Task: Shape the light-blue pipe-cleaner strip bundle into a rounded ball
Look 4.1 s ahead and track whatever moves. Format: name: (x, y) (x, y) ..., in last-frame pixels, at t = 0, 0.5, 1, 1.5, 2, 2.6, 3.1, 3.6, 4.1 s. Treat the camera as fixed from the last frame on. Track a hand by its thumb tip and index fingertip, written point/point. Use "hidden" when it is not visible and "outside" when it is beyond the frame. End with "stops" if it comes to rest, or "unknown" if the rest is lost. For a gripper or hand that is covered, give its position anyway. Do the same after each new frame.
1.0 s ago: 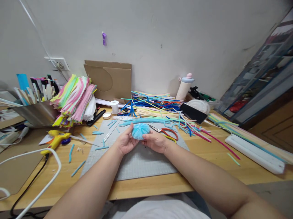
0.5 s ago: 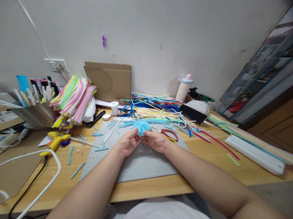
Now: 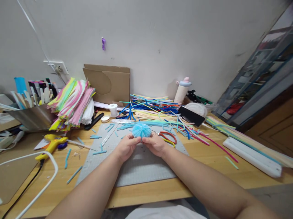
light-blue pipe-cleaner ball: (141, 130) (140, 129) (140, 129) (141, 132) (143, 135) (142, 138) stops
left hand: (142, 137)/(144, 134) (138, 133)/(142, 132) (139, 132)/(141, 133) (139, 133)/(140, 134) (142, 137)/(142, 139) (143, 139)/(142, 140) (143, 140)/(144, 140) (142, 137)/(142, 138) (144, 142)/(143, 142)
right hand: (141, 139)/(139, 134) (145, 135)/(140, 131) (144, 134)/(140, 131) (144, 129)/(142, 124) (142, 133)/(141, 124) (141, 134)/(138, 127) (141, 135)/(136, 129) (142, 132)/(137, 126) (140, 136)/(135, 131)

